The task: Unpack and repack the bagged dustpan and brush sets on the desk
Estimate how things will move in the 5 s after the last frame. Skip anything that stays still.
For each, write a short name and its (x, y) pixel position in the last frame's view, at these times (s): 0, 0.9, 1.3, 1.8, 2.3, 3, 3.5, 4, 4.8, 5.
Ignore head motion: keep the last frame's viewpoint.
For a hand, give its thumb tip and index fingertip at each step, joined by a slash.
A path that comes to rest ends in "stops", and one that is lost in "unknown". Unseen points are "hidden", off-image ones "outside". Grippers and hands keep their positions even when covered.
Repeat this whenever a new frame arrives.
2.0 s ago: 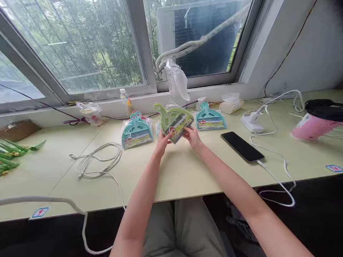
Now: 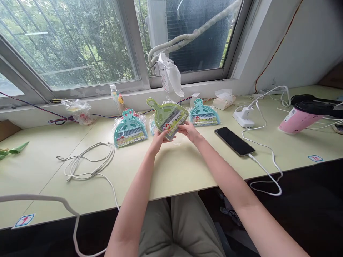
green bagged dustpan and brush set: (169, 117) (169, 118) (169, 119) (157, 119) (166, 124) (169, 122) (176, 118) (170, 118) (167, 120) (167, 120)
left hand: (170, 129)/(169, 127) (170, 130)/(168, 126) (169, 130)/(168, 127) (155, 129)/(152, 126) (163, 134)/(165, 134) (167, 138)/(166, 135) (175, 135)/(167, 120) (163, 125)/(164, 131) unknown
right hand: (175, 126)/(178, 122) (175, 126)/(177, 122) (174, 127)/(177, 123) (183, 122)/(181, 115) (180, 120)/(180, 122) (179, 121)/(181, 114) (187, 121)/(189, 120) (181, 122)/(184, 121) (177, 123)/(177, 123) (177, 122)/(178, 122)

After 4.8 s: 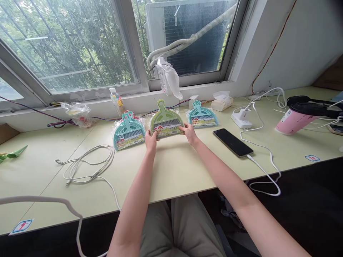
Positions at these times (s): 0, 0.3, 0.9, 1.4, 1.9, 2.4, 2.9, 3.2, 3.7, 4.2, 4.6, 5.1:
green bagged dustpan and brush set: (166, 122) (167, 122) (169, 123) (203, 117) (204, 114) (200, 116) (201, 117) (201, 116) (203, 117) stops
teal dustpan: (158, 126) (158, 126) (158, 126) (158, 126) (158, 126) (158, 126) (158, 126) (158, 126) (158, 126) (158, 126) (158, 126) (163, 132)
teal hand brush: hidden hidden hidden (163, 124) (163, 124) (163, 124) (163, 124) (163, 124) (163, 124) (163, 124) (163, 124) (163, 132)
clear plastic bag: hidden hidden hidden (163, 126) (163, 126) (163, 126) (163, 126) (163, 126) (163, 126) (163, 126) (163, 126) (164, 133)
right hand: (176, 125)/(177, 125) (176, 124)/(177, 124) (176, 127)/(179, 125) (209, 122)/(213, 119) (211, 120)/(215, 118) (207, 120)/(210, 124) (198, 124)/(195, 123) (193, 129)/(193, 121) (192, 124)/(193, 121) (196, 129)/(199, 115) (186, 127)/(184, 114) (178, 127)/(177, 128)

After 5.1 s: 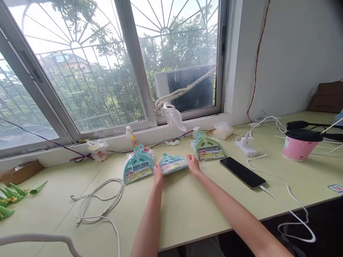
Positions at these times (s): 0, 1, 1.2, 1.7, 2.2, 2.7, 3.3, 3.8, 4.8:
teal dustpan: (173, 163) (168, 153) (172, 155) (171, 159) (171, 165) (175, 171) (179, 158) (176, 160) (167, 163)
teal hand brush: (173, 162) (168, 152) (171, 154) (170, 158) (170, 163) (174, 169) (178, 156) (175, 158) (167, 163)
clear plastic bag: (173, 163) (168, 153) (172, 155) (170, 158) (168, 162) (166, 168) (111, 168) (114, 190) (114, 190)
colorful paper label card: (174, 167) (173, 160) (176, 161) (177, 163) (178, 165) (184, 168) (186, 158) (182, 160) (187, 165)
left hand: (165, 160)/(167, 161) (166, 162)/(162, 156) (169, 164)/(168, 158) (155, 158)/(159, 156) (148, 160)/(151, 158) (160, 160)/(160, 162) (129, 169)/(110, 177) (151, 157)/(146, 153) (154, 156)/(157, 158)
right hand: (187, 157)/(185, 158) (177, 158)/(178, 163) (179, 157)/(181, 156) (178, 159)/(180, 156) (178, 161)/(178, 158) (182, 164)/(179, 160) (187, 153)/(187, 150) (184, 155)/(185, 152) (187, 161)/(188, 150)

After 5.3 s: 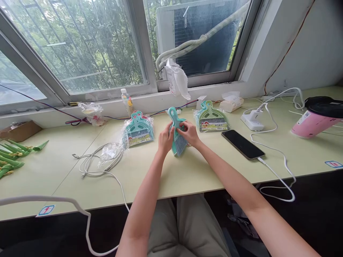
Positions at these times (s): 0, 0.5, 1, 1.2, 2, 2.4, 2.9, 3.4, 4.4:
teal dustpan: (177, 140) (169, 140) (171, 149) (172, 149) (172, 149) (182, 153) (183, 153) (183, 151) (159, 125)
teal hand brush: (178, 132) (193, 134) (195, 143) (198, 143) (191, 136) (183, 147) (182, 150) (181, 150) (157, 125)
colorful paper label card: (188, 138) (191, 147) (191, 147) (191, 147) hidden hidden hidden hidden (182, 135)
left hand: (174, 126)/(174, 122) (157, 129)/(158, 135) (158, 137)/(157, 144) (159, 137)/(158, 143) (162, 139)/(158, 145) (165, 139)/(163, 135) (168, 139)/(174, 137) (169, 137)/(175, 133) (158, 128)/(151, 122)
right hand: (174, 128)/(178, 129) (187, 125)/(190, 126) (191, 136)/(193, 136) (193, 137)/(195, 136) (186, 129)/(188, 129) (178, 141)/(181, 139) (175, 141)/(178, 141) (176, 142)/(177, 141) (183, 139)/(179, 134)

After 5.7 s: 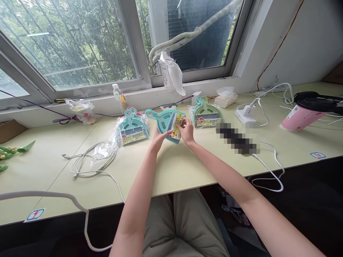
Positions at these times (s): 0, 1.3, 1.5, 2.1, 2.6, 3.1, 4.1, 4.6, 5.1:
clear plastic bag: (103, 151) (103, 151) (116, 141) (141, 125) (137, 124) (147, 118) (154, 113) (165, 113) (167, 116)
left hand: (173, 130)/(166, 120) (131, 131)/(125, 123) (131, 135)/(132, 125) (154, 133)/(152, 127) (139, 128)/(141, 127) (147, 125)/(150, 124) (159, 122)/(157, 119) (170, 124)/(169, 121) (170, 130)/(164, 121)

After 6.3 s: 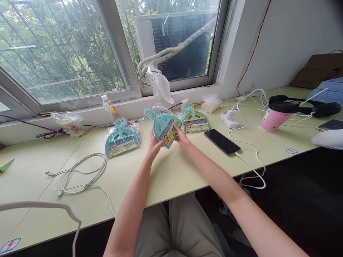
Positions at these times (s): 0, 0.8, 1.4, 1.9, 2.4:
right hand: (173, 125)/(172, 127) (170, 128)/(173, 125) stops

